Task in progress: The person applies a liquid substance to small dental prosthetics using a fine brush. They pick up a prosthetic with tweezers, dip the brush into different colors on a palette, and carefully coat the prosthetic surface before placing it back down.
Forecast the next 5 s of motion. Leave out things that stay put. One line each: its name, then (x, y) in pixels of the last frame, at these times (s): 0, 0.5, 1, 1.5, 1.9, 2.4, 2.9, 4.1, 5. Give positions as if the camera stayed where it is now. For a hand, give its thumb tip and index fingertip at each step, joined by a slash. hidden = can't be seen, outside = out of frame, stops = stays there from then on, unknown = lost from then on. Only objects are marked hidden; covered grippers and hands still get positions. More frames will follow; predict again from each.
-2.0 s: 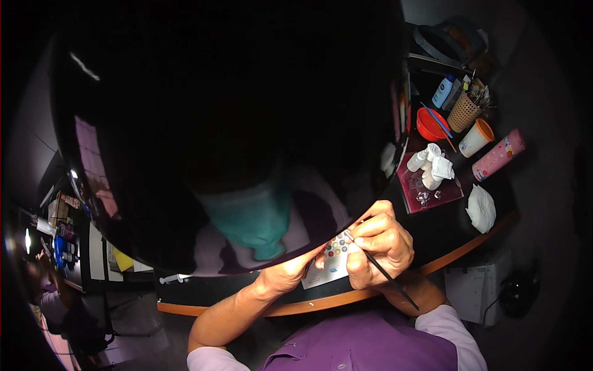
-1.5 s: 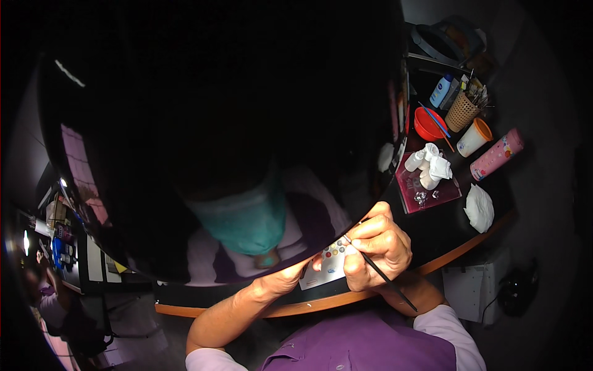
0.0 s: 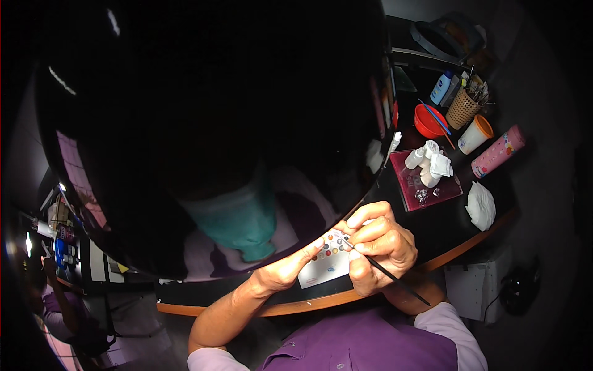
thin black paintbrush: (385, 272) (380, 267) (379, 267) (378, 267) (376, 268) (385, 262) (371, 228) (419, 181) (345, 206)
metal tweezers: hidden (305, 271) (304, 272) (303, 272) (302, 272) hidden hidden (265, 216) (256, 208)
small tooth-colored dental crown: hidden hidden hidden hidden hidden hidden (300, 196) (265, 169) (251, 161)
left hand: (323, 240)/(328, 224) (303, 226)/(315, 215) (302, 226)/(313, 218) (308, 228)/(321, 216) (306, 228)/(319, 216) (302, 220)/(311, 210) (285, 194)/(290, 188) (262, 182)/(282, 176) (252, 174)/(271, 164)
right hand: (352, 245)/(364, 246) (341, 234)/(351, 232) (340, 234)/(350, 232) (339, 235)/(349, 232) (337, 236)/(347, 233) (353, 235)/(362, 229) (344, 205)/(350, 198) (376, 186)/(375, 180) (317, 218)/(324, 225)

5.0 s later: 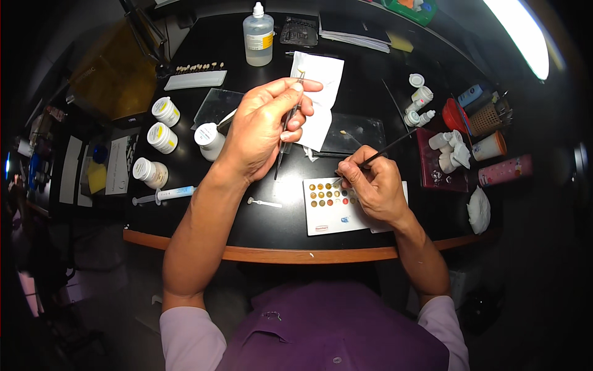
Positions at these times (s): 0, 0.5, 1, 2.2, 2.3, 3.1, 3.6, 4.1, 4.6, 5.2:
thin black paintbrush: (375, 156) (370, 158) (370, 158) (411, 200) (413, 202) (421, 210) stops
right hand: (343, 160)/(346, 171) (338, 165)/(344, 174) (337, 165)/(343, 173) (377, 166)/(389, 164) (377, 167)/(391, 166) (375, 162)/(389, 162) (375, 161)/(389, 162) (376, 160)/(389, 162) (373, 161)/(386, 164) (373, 165)/(384, 166)

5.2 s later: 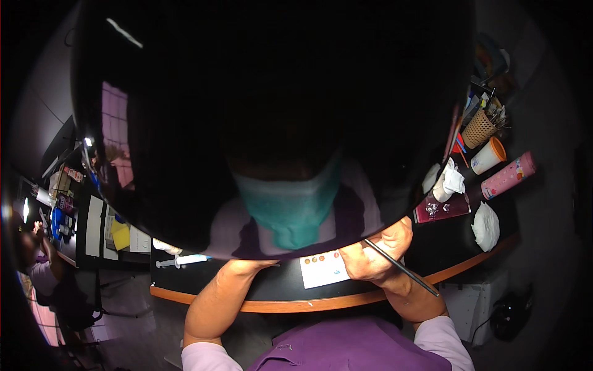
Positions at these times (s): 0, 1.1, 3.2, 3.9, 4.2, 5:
thin black paintbrush: (393, 261) (392, 261) (351, 217) (356, 211) (398, 236) (386, 251)
metal tweezers: hidden hidden (281, 202) (282, 203) (288, 215) hidden
small tooth-colored dental crown: hidden hidden (298, 176) (298, 175) (309, 201) (321, 217)
left hand: (315, 211)/(327, 207) (312, 211)/(324, 206) (291, 181)/(308, 175) (292, 181)/(309, 175) (301, 197)/(320, 194) (312, 215)/(328, 214)
right hand: (345, 228)/(354, 229) (347, 226)/(355, 230) (331, 233)/(331, 230) (335, 225)/(334, 223) (364, 230)/(362, 224) (350, 231)/(357, 229)

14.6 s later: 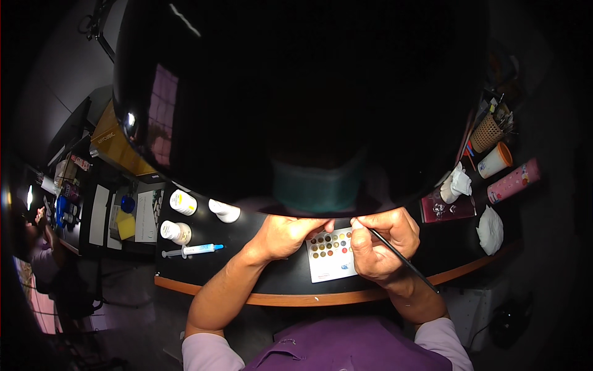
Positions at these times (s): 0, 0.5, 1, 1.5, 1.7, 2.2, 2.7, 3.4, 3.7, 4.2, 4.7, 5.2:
thin black paintbrush: (393, 250) (385, 252) (374, 262) (371, 214) (364, 212) (361, 213) (362, 209) (396, 250) stops
right hand: (358, 224)/(364, 221) (351, 228)/(356, 227) (345, 245)/(345, 242) (341, 227)/(344, 228) (337, 226)/(340, 227) (338, 225)/(340, 228) (339, 221)/(343, 224) (366, 229)/(374, 226) (364, 228)/(371, 228) stops

